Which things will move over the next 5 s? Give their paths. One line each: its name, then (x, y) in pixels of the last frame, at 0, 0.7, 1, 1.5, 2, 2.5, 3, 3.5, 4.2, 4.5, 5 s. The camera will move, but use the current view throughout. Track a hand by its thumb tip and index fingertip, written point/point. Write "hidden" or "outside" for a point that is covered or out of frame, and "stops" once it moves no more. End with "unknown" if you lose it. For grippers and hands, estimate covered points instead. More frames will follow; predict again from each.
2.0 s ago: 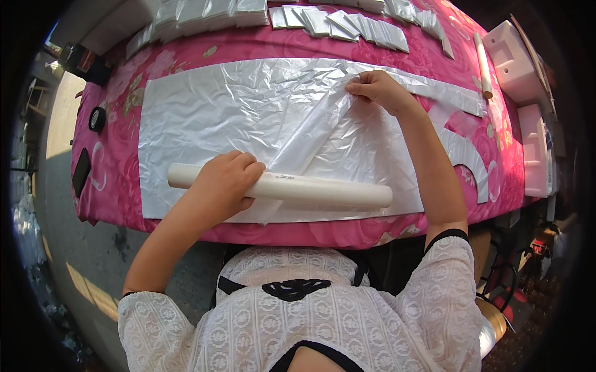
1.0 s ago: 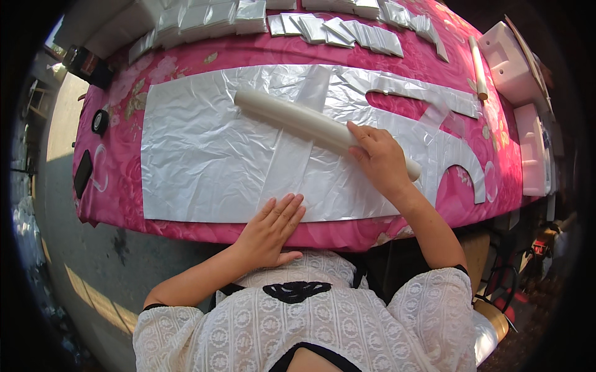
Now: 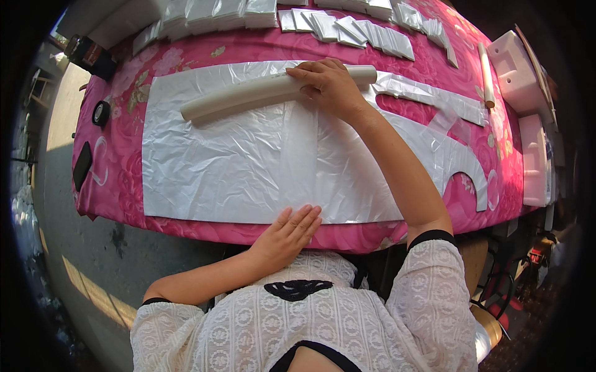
translucent plastic apron: (300, 149) (302, 175) (302, 177) (302, 140) (301, 140) (309, 152) (313, 182) (319, 172) (327, 163) (326, 164) (321, 163)
left hand: (302, 241)/(316, 218) (278, 251)/(292, 238) (282, 215)/(296, 184) (290, 179)/(283, 140) (297, 184)/(297, 147) (286, 183)/(299, 168) (288, 209)/(304, 193) (291, 197)/(302, 167) (325, 182)/(329, 143) (335, 193)/(314, 134) (322, 217)/(323, 165)
right hand: (306, 87)/(290, 72) (323, 204)/(299, 189) (318, 198)/(306, 183) (312, 153)/(317, 167) (313, 168)/(308, 139) (324, 168)/(311, 156) (325, 205)/(316, 191) (330, 195)/(326, 185) (328, 162)/(330, 177) (326, 166)/(330, 179) (327, 184)/(342, 179)

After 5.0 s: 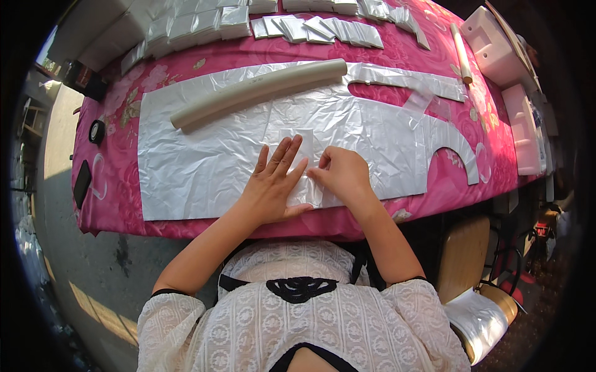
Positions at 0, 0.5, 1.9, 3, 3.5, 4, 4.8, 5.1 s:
white plastic pipe: (258, 89) (258, 89) (258, 89) (311, 163) (343, 153) (351, 148) stops
translucent plastic apron: (300, 152) (295, 151) (369, 31) (394, 36) hidden hidden hidden hidden
translucent plastic apron: hidden hidden hidden (350, 139) (357, 145) (385, 152) (318, 157) (315, 155)
left hand: (311, 206)/(305, 156) (279, 211)/(281, 174) (251, 220)/(252, 201) (319, 199)/(303, 142) (352, 176)/(349, 126) (348, 176)/(349, 173) (260, 173)/(257, 181) (233, 173)/(234, 177)
right hand: (312, 174)/(326, 168) (311, 172)/(325, 169) (375, 40)/(372, 41) (335, 205)/(336, 178) (456, 148)/(456, 141) (338, 218)/(339, 198) (403, 151)/(401, 147) (487, 158)/(487, 156)

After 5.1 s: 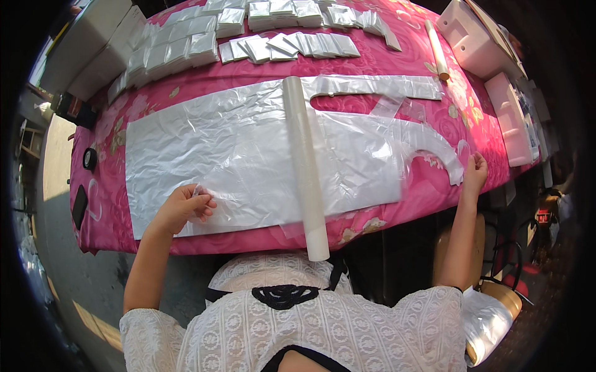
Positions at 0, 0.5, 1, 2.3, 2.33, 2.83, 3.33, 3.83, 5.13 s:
white plastic pipe: (306, 167) (302, 164) (306, 169) (303, 164) (303, 164) (303, 164) (303, 170) (203, 176) (157, 178)
translucent plastic apron: (279, 172) (231, 171) (226, 172) (273, 134) (271, 133) (228, 160) (214, 165) (211, 165) (162, 156)
left hand: (207, 195)/(208, 198) (154, 194)/(159, 191) (243, 181)/(248, 152) (296, 192)/(290, 159) (296, 192)/(290, 159) (304, 188)/(298, 158) (301, 190)/(295, 157) (157, 225)/(149, 203) (188, 251)/(197, 234)
right hand: (467, 152)/(467, 150) (308, 249)/(322, 246) (314, 253)/(325, 249) (380, 35)/(361, 28) (374, 31)/(353, 23) (152, 191)/(150, 174) (321, 192)/(308, 170) (198, 287)/(173, 271) (135, 156)/(150, 138)

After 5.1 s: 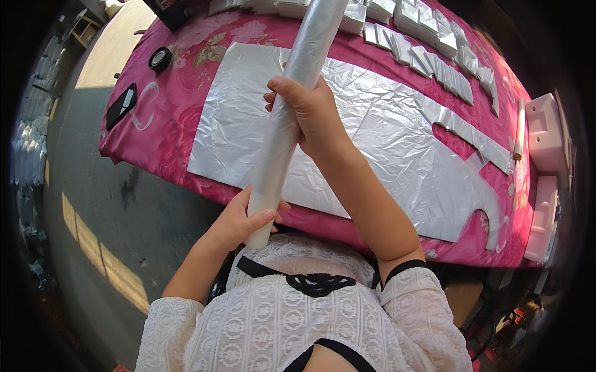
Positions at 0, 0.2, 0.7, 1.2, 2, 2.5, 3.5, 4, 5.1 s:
white plastic pipe: (287, 119) (312, 123) (330, 141) (330, 151) (302, 199) (302, 206) (356, 181) (357, 179) (373, 130)
translucent plastic apron: (293, 98) (322, 103) (343, 125) (342, 140) (326, 183) (334, 187) (363, 150) (362, 148) (356, 159)
left hand: (275, 215)/(283, 197) (304, 226)/(306, 208) (306, 199)/(315, 194) (319, 214)/(316, 193) (273, 244)/(281, 240) (274, 246)/(283, 242) (336, 211)/(359, 180) (334, 254)/(350, 213) (333, 235)/(352, 216)
right hand: (273, 80)/(282, 70) (310, 92)/(304, 75) (322, 124)/(328, 115) (329, 124)/(336, 120) (377, 123)/(375, 129) (377, 142)/(382, 149) (403, 104)/(406, 110) (407, 113)/(412, 95) (380, 139)/(377, 116)

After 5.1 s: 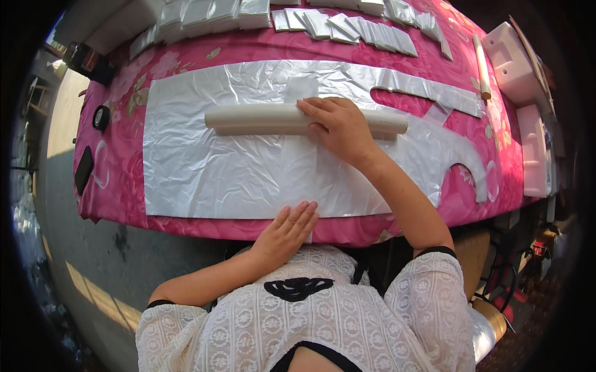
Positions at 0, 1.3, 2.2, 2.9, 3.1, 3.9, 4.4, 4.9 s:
white plastic pipe: (305, 119) (312, 84) stops
translucent plastic apron: (300, 153) (300, 144) (303, 139) (297, 151) (298, 150) (309, 144) (298, 134) (311, 142)
left hand: (300, 236)/(312, 212) (285, 175)/(281, 147) (284, 178)/(298, 155) (286, 164)/(268, 131) (286, 159)/(264, 127) unknown
right hand: (314, 126)/(302, 104) (315, 162)/(316, 167) (325, 160)/(310, 145) (313, 152)/(319, 158) (312, 148)/(321, 161) (313, 161)/(322, 162) (281, 151)/(278, 121) (257, 234)/(257, 197)

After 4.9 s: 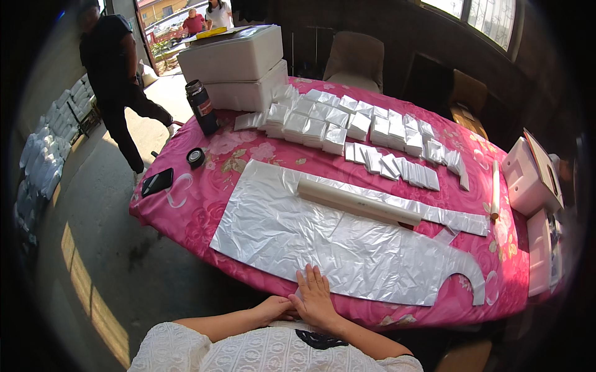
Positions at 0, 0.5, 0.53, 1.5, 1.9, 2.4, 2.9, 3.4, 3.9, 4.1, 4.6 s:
translucent plastic apron: (349, 243) (358, 251) (371, 234) (421, 170) (401, 162) (395, 160) (395, 147) hidden hidden hidden hidden
bunch of folded plastic aprons: (391, 166) (391, 166) (391, 166) (383, 165) (378, 164) (380, 165) (385, 156) (362, 239) (359, 245) (360, 247) (363, 236)
left hand: (296, 301)/(300, 308) (305, 294)/(310, 280) (306, 293)/(311, 279) (348, 165)/(339, 156) (364, 156)/(342, 151) (381, 150)/(349, 148) (387, 157)/(382, 155) (360, 270)/(351, 209) (353, 277)/(348, 218) (352, 279)/(350, 220) (359, 260)/(354, 219)
right hand: (290, 296)/(299, 271) (368, 252)/(369, 247) (382, 237)/(382, 233) (420, 174)/(432, 175) (398, 166)/(408, 169) (392, 163)/(401, 168) (389, 156)/(392, 157) (345, 263)/(373, 222) (342, 271)/(376, 226) (343, 271)/(376, 226) (347, 259)/(372, 219)

